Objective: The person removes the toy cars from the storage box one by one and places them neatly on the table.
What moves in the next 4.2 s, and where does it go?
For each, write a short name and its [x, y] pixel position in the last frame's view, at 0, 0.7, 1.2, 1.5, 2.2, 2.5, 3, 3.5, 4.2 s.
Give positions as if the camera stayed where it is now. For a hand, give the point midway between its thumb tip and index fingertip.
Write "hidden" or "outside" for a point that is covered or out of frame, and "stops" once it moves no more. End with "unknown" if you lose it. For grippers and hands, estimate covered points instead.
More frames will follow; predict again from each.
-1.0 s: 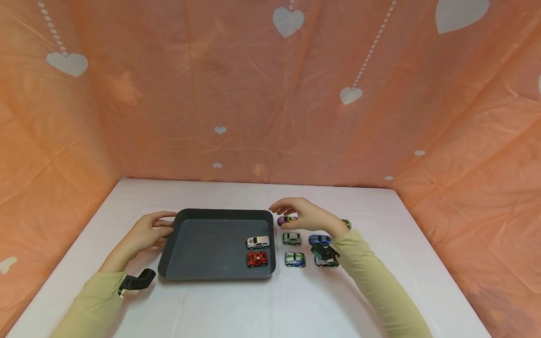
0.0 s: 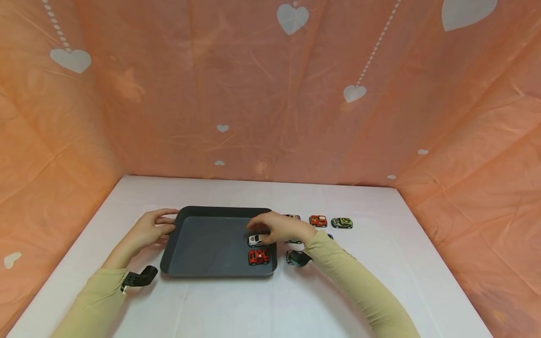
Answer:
white toy car: [259, 240] [259, 240] [258, 240] [257, 240] [264, 230] [279, 226] [311, 229] [334, 234] [349, 239]
right hand: [251, 236] [252, 238] [255, 240] [253, 240] [260, 230] [275, 226] [306, 228] [329, 237] [345, 239]

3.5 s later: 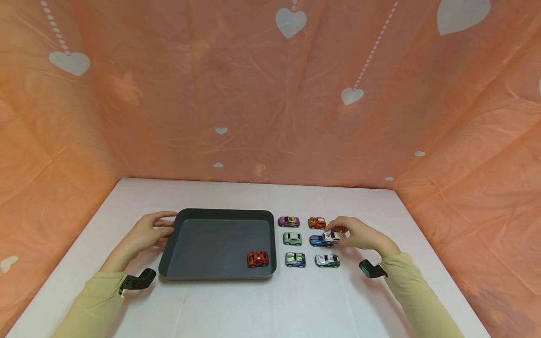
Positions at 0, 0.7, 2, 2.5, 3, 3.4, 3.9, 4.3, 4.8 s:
white toy car: [333, 236] [347, 240] stops
right hand: [328, 239] [344, 240] [331, 232] [303, 231] [276, 233] [258, 241] [250, 251] [250, 256] [251, 259]

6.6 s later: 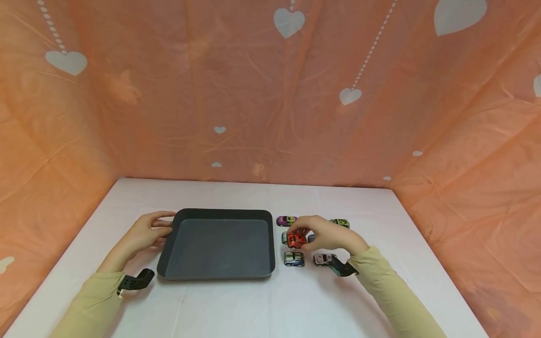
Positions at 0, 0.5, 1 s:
red toy car: [297, 238] [334, 242] [352, 250]
right hand: [291, 242] [327, 245] [347, 253]

